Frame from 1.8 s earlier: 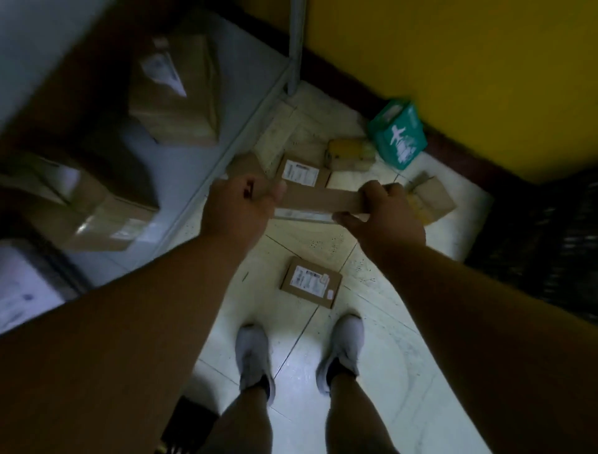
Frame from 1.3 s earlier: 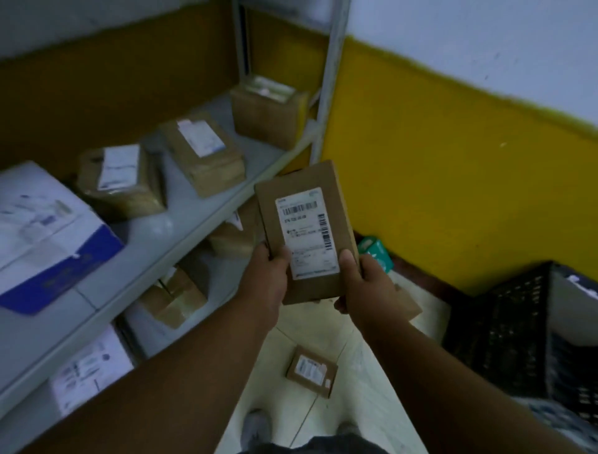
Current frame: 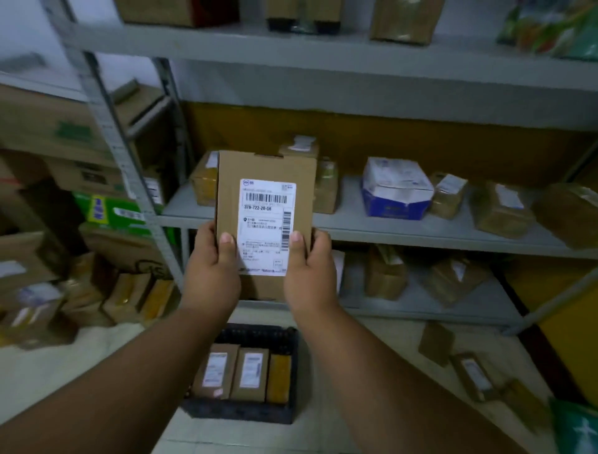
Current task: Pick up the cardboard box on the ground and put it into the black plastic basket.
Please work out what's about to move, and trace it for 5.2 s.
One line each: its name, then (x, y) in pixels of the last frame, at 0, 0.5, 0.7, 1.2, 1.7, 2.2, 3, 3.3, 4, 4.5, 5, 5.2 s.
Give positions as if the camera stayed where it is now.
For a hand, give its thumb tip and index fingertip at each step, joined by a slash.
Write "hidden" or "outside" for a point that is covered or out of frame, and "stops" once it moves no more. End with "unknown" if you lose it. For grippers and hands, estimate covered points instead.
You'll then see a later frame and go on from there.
flat cardboard box with white label: (265, 225) (219, 238) (237, 260) (254, 346) (249, 372) (249, 378) stops
left hand: (225, 230)/(230, 217) (179, 239)/(185, 231) (208, 259)/(213, 256) (236, 343)/(237, 337) (229, 382)/(234, 370) (226, 356)/(237, 341) (227, 238)/(239, 219) (261, 267)/(280, 249) (553, 389)/outside (550, 299)/(568, 282) (548, 289)/(557, 276) (525, 306)/(527, 292)
right hand: (296, 230)/(296, 232) (237, 237)/(243, 241) (250, 255)/(253, 261) (257, 345)/(263, 345) (254, 371)/(259, 372) (253, 351)/(265, 344) (249, 233)/(275, 212) (285, 268)/(328, 258) outside outside (579, 292)/outside (542, 308)/(564, 307)

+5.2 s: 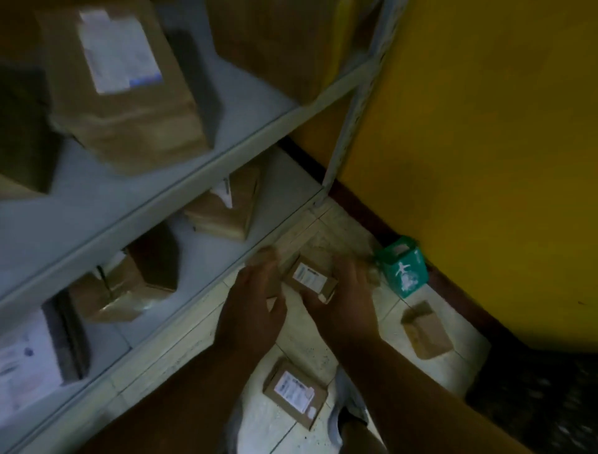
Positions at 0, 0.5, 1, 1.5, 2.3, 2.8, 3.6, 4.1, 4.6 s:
flat cardboard box with white label: (264, 257) (264, 257) (261, 279) (302, 296) (311, 417) outside hidden outside outside
left hand: (281, 293)/(275, 258) (267, 299)/(258, 286) (257, 291)/(248, 290) (302, 352)/(296, 334) unknown
right hand: (300, 292)/(330, 255) (277, 294)/(292, 279) (271, 290)/(275, 283) (273, 312)/(287, 313) unknown

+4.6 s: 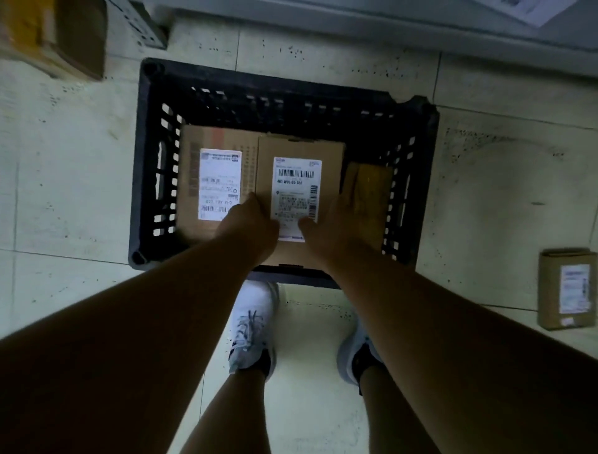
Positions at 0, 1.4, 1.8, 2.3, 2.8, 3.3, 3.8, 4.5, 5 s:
flat cardboard box with white label: (297, 199) hidden hidden hidden hidden hidden hidden (302, 220) (302, 220)
flat cardboard box with two red-edged stickers: (567, 288) (567, 288) (567, 288) (567, 288) (569, 288) outside hidden hidden hidden

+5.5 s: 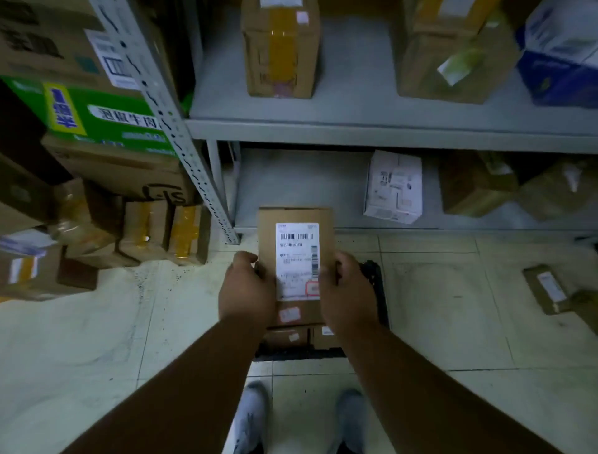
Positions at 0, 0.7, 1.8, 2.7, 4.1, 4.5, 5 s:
flat cardboard box with two red-edged stickers: (295, 265) (285, 313) stops
left hand: (268, 267)/(261, 258) (286, 333)/(274, 314) (288, 312)/(293, 288) outside outside outside outside
right hand: (326, 263)/(331, 251) (288, 335)/(293, 318) (305, 301)/(305, 288) outside outside outside outside

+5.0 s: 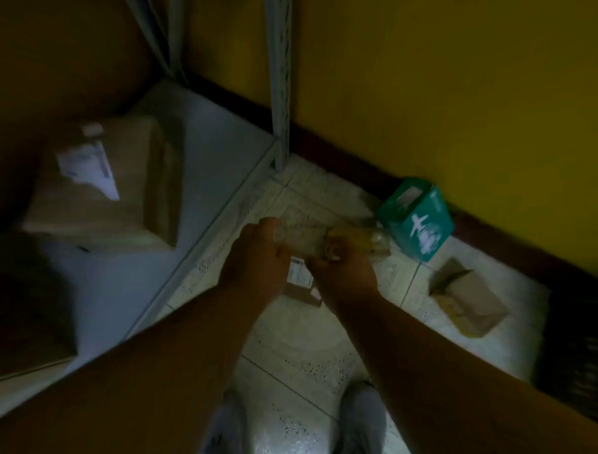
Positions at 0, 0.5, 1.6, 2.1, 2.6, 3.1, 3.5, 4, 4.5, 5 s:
flat cardboard box with label and one small sticker: (301, 279) (295, 273) hidden hidden hidden hidden hidden hidden hidden outside
left hand: (286, 240)/(276, 217) (277, 277)/(266, 270) unknown
right hand: (308, 255)/(324, 239) (304, 278)/(314, 276) unknown

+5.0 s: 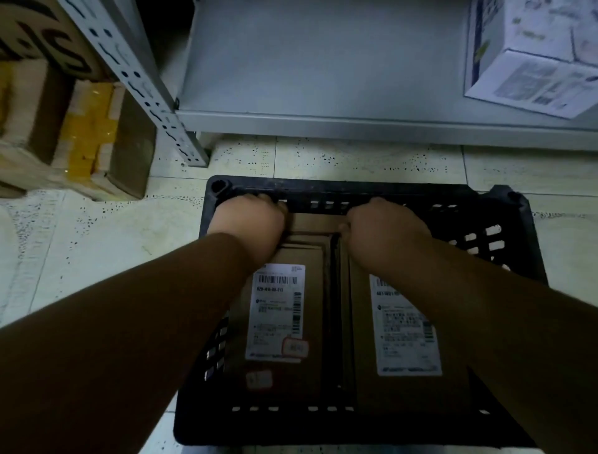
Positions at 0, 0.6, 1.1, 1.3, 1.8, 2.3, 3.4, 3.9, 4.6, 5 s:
flat cardboard box with two red-edged stickers: (278, 320) (278, 320) (278, 320) (278, 320) (270, 305) (340, 256) (433, 218) (434, 210) (428, 211) (446, 213)
flat cardboard box with label and one small sticker: (315, 224) (307, 231) (313, 237) (356, 237) stops
left hand: (265, 223)/(271, 204) (262, 231)/(258, 219) (270, 247)/(269, 248) (283, 266)/(276, 262) (297, 235)/(296, 223) (310, 174)/(311, 181) (411, 223)/(420, 190) (410, 216)/(417, 181) (350, 210)/(361, 213) (357, 239)/(365, 232)
right hand: (354, 226)/(356, 230) (339, 220)/(343, 231) (350, 229)/(348, 239) (324, 257)/(330, 268) (300, 257)/(313, 263) (371, 227)/(367, 230) (450, 227)/(445, 197) (460, 221)/(453, 188) (457, 220)/(440, 185) (431, 212)/(421, 177)

